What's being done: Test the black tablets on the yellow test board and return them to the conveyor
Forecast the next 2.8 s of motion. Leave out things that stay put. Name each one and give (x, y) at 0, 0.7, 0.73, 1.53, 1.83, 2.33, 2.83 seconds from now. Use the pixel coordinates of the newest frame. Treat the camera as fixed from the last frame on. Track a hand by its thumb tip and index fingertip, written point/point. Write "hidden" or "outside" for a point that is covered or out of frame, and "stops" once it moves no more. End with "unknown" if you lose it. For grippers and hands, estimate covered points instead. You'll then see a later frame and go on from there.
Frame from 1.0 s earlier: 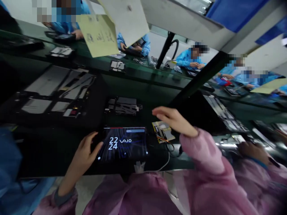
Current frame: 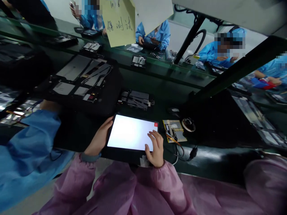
white cable: (177, 158) (177, 158) (177, 158) (163, 166) (173, 163) stops
right hand: (148, 144)/(148, 135) (150, 146)/(149, 135) (146, 141)/(146, 131) (172, 161)/(169, 163) (207, 172)/(205, 173) (191, 164)/(185, 161) (137, 148)/(131, 142)

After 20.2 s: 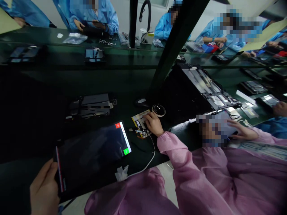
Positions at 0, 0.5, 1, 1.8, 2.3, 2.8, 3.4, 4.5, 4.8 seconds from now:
black tablet: hidden (92, 154) (99, 151) (99, 151) (99, 151) (99, 151) (92, 158) (77, 168) (81, 173)
white cable: (150, 161) (150, 161) (154, 160) (155, 168) (134, 187) stops
right hand: (147, 119)/(143, 117) (147, 120)/(142, 116) (157, 149)/(152, 147) (149, 152)/(145, 153) (144, 126)/(143, 126) (139, 127)/(140, 123) (139, 125)/(137, 123) (133, 147)/(119, 141) (127, 147)/(123, 136)

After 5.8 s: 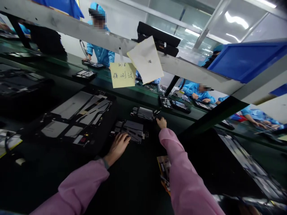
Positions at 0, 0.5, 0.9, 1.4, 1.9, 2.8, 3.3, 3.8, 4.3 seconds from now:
black tablet: (148, 131) (142, 121) stops
black tablet: (130, 131) (129, 145) (118, 174) (118, 177) (118, 178) (117, 180) (116, 172) (118, 171) (120, 170)
left hand: (126, 142)/(130, 138) (127, 161)/(132, 158) (117, 207)/(123, 195) (128, 181)/(128, 168) (155, 186)/(160, 176) (157, 196)/(159, 183) (105, 193)/(109, 177) unknown

